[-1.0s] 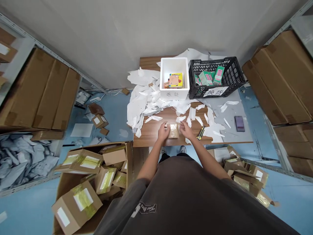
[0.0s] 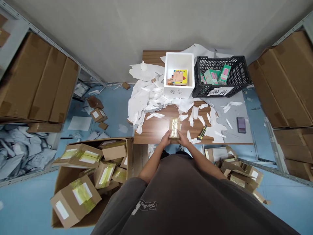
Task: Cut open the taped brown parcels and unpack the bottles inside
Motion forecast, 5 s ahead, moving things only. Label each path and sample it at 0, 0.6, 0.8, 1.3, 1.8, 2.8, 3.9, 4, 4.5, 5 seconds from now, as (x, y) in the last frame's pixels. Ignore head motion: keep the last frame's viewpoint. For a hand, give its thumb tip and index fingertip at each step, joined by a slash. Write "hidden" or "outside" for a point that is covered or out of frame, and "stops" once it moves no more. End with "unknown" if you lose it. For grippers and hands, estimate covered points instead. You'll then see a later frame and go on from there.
yellow and black utility knife: (202, 133) (202, 133) (202, 133) (202, 133) (202, 131) hidden hidden (185, 129) (181, 134) (182, 137)
left hand: (172, 139)/(172, 129) (168, 130)/(168, 121) (170, 136)/(170, 125) (171, 128)/(168, 120) (173, 138)/(168, 122) (174, 137)/(170, 122) (174, 138)/(178, 133) (174, 135)/(177, 133) (173, 137)/(176, 131) (173, 137)/(176, 130)
right hand: (178, 140)/(177, 129) (180, 129)/(180, 121) (179, 137)/(178, 127) (174, 126)/(173, 121) (200, 132)/(202, 131) (174, 129)/(173, 121) unknown

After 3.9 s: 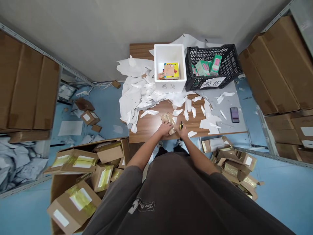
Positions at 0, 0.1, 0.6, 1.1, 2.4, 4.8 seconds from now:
small taped brown parcel: (168, 123) (168, 123) (165, 124) (166, 124) (167, 125) (161, 128)
yellow and black utility knife: hidden (180, 124) (177, 128) (178, 131) (179, 131) (173, 123)
left hand: (170, 133)/(174, 128) (170, 131)/(173, 128) (169, 133)/(171, 126) (169, 132)/(171, 126) (171, 127)/(173, 123) (165, 133)/(166, 129)

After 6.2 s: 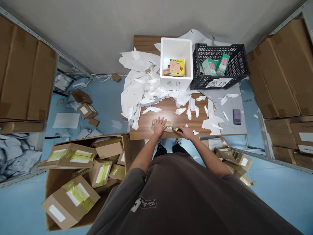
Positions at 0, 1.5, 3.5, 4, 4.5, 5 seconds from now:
small taped brown parcel: (163, 126) (166, 125) (163, 120) (164, 119) (166, 120) (167, 120)
yellow and black utility knife: (177, 131) (177, 115) (163, 114) (163, 114) (172, 129) (182, 121)
left hand: (166, 126)/(167, 120) (164, 130)/(163, 124) (166, 127)/(161, 114) (164, 127)/(159, 113) (165, 127)/(160, 114) (168, 126)/(163, 115)
right hand: (178, 132)/(178, 129) (172, 119)/(176, 118) (164, 116)/(165, 115) (165, 124)/(166, 118) (170, 134)/(171, 132) (179, 123)/(181, 123)

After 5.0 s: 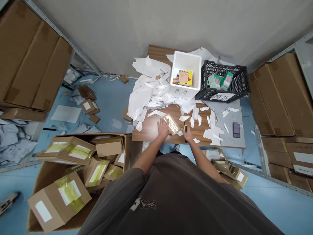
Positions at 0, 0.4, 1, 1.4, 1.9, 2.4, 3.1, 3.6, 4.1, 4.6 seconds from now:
yellow and black utility knife: (185, 128) (180, 124) (179, 131) (181, 134) (181, 134) (181, 132) (182, 131) (190, 130) (178, 116) (184, 129)
left hand: (172, 131)/(168, 120) (171, 133)/(173, 128) (171, 134)/(173, 128) (170, 133)/(172, 128) (172, 130)/(170, 120) (172, 129)/(171, 120) (172, 126)/(171, 122) (172, 127)/(171, 122) (169, 134)/(168, 126) (172, 130)/(174, 131)
right hand: (182, 129)/(184, 129) (176, 128)/(180, 125) (181, 132)/(181, 135) (180, 134)/(179, 136) (182, 134)/(181, 135) (182, 135)/(182, 134) (181, 133)/(182, 132) (189, 129)/(189, 129) (173, 116)/(177, 115) (178, 129)/(181, 129)

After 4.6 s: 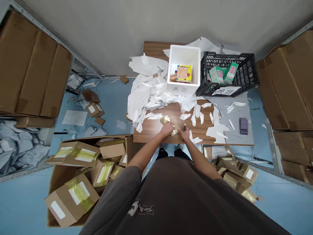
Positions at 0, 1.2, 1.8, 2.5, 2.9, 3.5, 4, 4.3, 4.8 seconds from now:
yellow and black utility knife: (184, 128) (179, 129) (182, 132) (183, 138) (182, 133) (184, 135) (181, 135) (181, 134) (181, 132)
left hand: (172, 130)/(174, 130) (171, 135)/(173, 126) (170, 135)/(173, 125) (173, 133)/(174, 127) (172, 129)/(169, 120) (172, 129)/(173, 123) (170, 130)/(174, 128) stops
right hand: (178, 128)/(182, 128) (180, 131)/(181, 132) (180, 132)/(182, 135) (179, 136)/(182, 139) (183, 133)/(182, 135) (184, 136)/(184, 137) (181, 137)/(182, 136) (180, 135)/(182, 134) (181, 134)/(183, 133)

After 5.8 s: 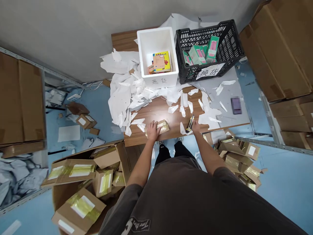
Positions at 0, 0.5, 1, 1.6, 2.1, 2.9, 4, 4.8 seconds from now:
small taped brown parcel: (158, 128) (160, 125) (149, 124) (145, 125) (147, 126) (148, 124) (149, 125) (149, 121)
left hand: (160, 126)/(158, 122) (159, 125)/(155, 123) (148, 128)/(142, 123) (142, 131)/(145, 126) (148, 138)/(147, 136) (150, 137)/(149, 136) (151, 138)/(151, 132) (152, 136)/(147, 126)
right hand: (193, 119)/(191, 122) (161, 126)/(165, 122) (149, 118)/(155, 113) (147, 128)/(150, 119) (155, 125)/(156, 123) (149, 123)/(148, 118) (150, 128)/(148, 122) (149, 126)/(150, 119)

